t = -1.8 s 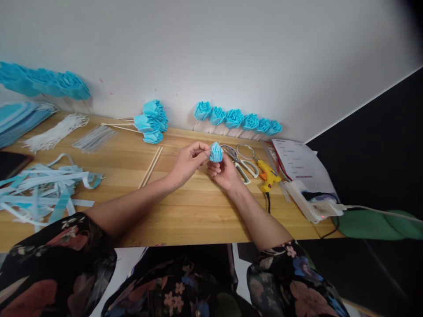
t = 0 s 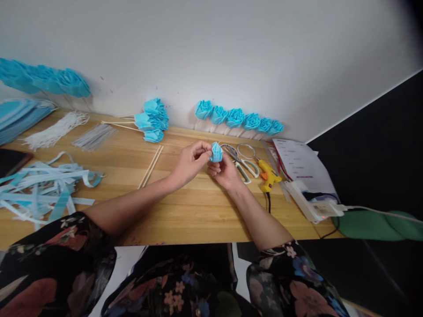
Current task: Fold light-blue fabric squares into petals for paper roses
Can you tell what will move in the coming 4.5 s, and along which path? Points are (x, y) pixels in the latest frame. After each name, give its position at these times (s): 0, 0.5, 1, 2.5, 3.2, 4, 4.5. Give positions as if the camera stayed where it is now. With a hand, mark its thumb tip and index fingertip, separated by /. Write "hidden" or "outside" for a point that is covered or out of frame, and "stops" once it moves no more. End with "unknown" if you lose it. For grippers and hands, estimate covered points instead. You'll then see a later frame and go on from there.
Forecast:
stack of light-blue fabric squares: (216, 152) (216, 153) (216, 153) (203, 141) (210, 148) stops
left hand: (212, 153)/(212, 154) (213, 152)/(210, 155) (208, 150)/(206, 155) (202, 146)/(206, 144) (207, 149)/(208, 149) (202, 148)/(205, 144) (202, 149)/(204, 145)
right hand: (215, 147)/(216, 157) (214, 148)/(216, 158) (216, 146)/(218, 159) (226, 143)/(218, 143) (215, 151)/(216, 138) (216, 149)/(209, 141) (214, 150)/(210, 145)

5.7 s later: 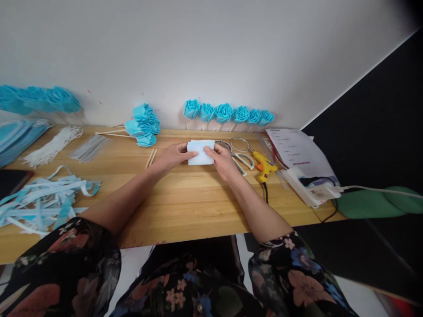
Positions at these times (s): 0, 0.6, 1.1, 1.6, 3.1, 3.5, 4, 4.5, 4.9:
stack of light-blue fabric squares: (201, 151) (191, 157) (189, 157) (189, 157) (189, 159) (193, 153) (220, 134) (214, 136) (203, 149)
left hand: (200, 154)/(198, 151) (194, 156)/(196, 148) (191, 163)/(193, 137) (189, 161)/(187, 154) (189, 162)/(185, 156) (192, 154)/(185, 151) (198, 141)/(199, 141) unknown
right hand: (204, 147)/(201, 145) (193, 164)/(194, 147) (194, 161)/(196, 159) (193, 163)/(193, 149) (193, 162)/(198, 159) (200, 152)/(203, 147) (226, 133)/(224, 126) (217, 138)/(212, 135) (208, 149)/(204, 140)

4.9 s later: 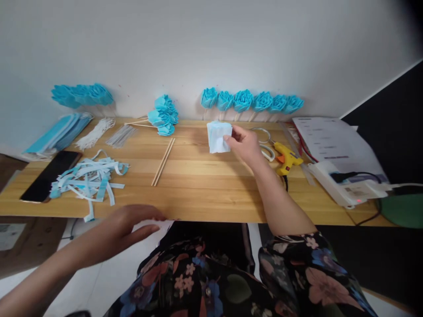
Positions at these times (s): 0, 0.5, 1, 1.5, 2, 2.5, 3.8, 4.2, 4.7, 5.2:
stack of light-blue fabric squares: (219, 137) (219, 136) (211, 144) (208, 146) (208, 146) (208, 146) (206, 141) (206, 146) (206, 147) (207, 140)
left hand: (156, 227)/(165, 221) (180, 155)/(181, 148) (208, 132)/(213, 128) (206, 148)/(205, 144) (206, 150)/(203, 145) (206, 140)/(203, 144) (203, 141)/(203, 137) (200, 143)/(200, 142) (202, 144)/(202, 141) (205, 141)/(205, 130)
right hand: (224, 137)/(220, 129) (223, 135)/(222, 121) (216, 143)/(213, 130) (212, 150)/(211, 146) (210, 152)/(210, 143) (211, 148)/(211, 148) (215, 142)/(214, 139) (217, 143)/(212, 142) (217, 143)/(211, 139) (215, 140)/(211, 136)

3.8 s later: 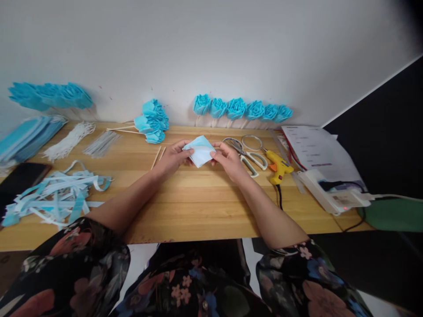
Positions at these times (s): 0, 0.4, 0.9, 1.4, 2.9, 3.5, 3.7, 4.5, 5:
left hand: (197, 151)/(196, 146) (193, 154)/(194, 152) (196, 155)/(196, 151) (198, 152)/(198, 138) (200, 158)/(197, 158) (200, 161)/(197, 158) (199, 159)/(197, 157) stops
right hand: (209, 152)/(207, 148) (211, 154)/(206, 152) (211, 154)/(205, 148) (209, 151)/(205, 145) (206, 158)/(205, 154) (205, 163)/(206, 158) (206, 159)/(207, 160) (200, 165)/(203, 155) (207, 160)/(207, 160)

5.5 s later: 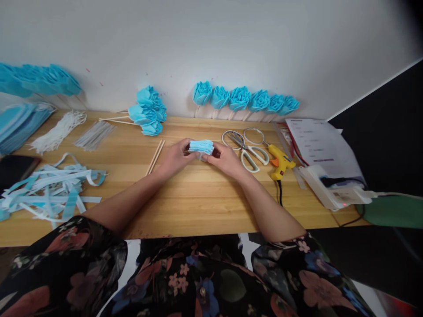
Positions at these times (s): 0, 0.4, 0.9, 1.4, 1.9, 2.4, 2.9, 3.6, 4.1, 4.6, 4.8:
stack of light-blue fabric squares: (201, 148) (206, 149) (204, 154) (210, 144) (205, 148) (202, 148) (205, 149) (204, 149) (201, 151) stops
left hand: (201, 153)/(197, 148) (204, 154)/(201, 150) (188, 133)/(193, 138) (197, 141)/(198, 138) (201, 151)/(198, 151) (198, 149)/(196, 149) (201, 155)/(200, 149) (200, 155)/(201, 147) (200, 149)/(200, 150) (199, 148)/(203, 148) (198, 146)/(203, 145)
right hand: (203, 157)/(204, 152) (208, 149)/(209, 148) (207, 157)/(203, 151) (210, 146)/(210, 145) (204, 150)/(205, 145) (205, 152)/(204, 148) (206, 156)/(202, 143) (206, 156)/(202, 142) (205, 152)/(203, 139) (208, 148)/(209, 134) (207, 148)/(208, 135)

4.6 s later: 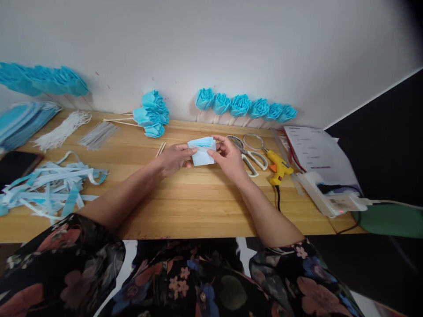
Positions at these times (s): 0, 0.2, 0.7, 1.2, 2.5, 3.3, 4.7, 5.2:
stack of light-blue fabric squares: (202, 151) (202, 151) (197, 146) (201, 151) (203, 152) (199, 152) (201, 170) (201, 170)
left hand: (200, 151)/(204, 151) (199, 149)/(204, 148) (196, 146)/(201, 142) (203, 156)/(206, 148) (202, 155)/(204, 152) unknown
right hand: (208, 151)/(210, 137) (208, 151)/(209, 138) (206, 152)/(207, 149) (208, 151)/(212, 156) (205, 157)/(205, 148) (204, 157)/(202, 154) (204, 157)/(205, 154) (207, 153)/(208, 153)

